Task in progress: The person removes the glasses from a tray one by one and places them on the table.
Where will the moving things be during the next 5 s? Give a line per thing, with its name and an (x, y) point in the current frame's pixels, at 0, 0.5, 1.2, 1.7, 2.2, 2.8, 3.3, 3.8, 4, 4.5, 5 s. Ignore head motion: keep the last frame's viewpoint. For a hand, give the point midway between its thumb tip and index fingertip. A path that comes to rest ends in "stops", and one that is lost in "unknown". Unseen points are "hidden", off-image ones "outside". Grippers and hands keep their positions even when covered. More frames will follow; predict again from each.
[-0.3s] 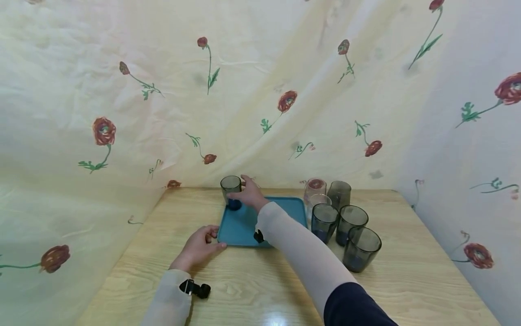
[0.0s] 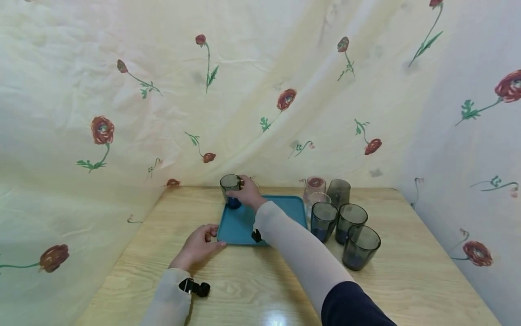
dark smoky glass with blue base: (231, 191) (233, 193) (241, 189) (258, 195) (283, 210) (298, 235) (310, 250) (316, 249) (317, 248) (319, 246) hidden
right hand: (241, 184) (242, 185) (251, 183) (269, 190) (294, 206) (310, 231) (321, 245) (329, 243) (331, 243) (333, 250) unknown

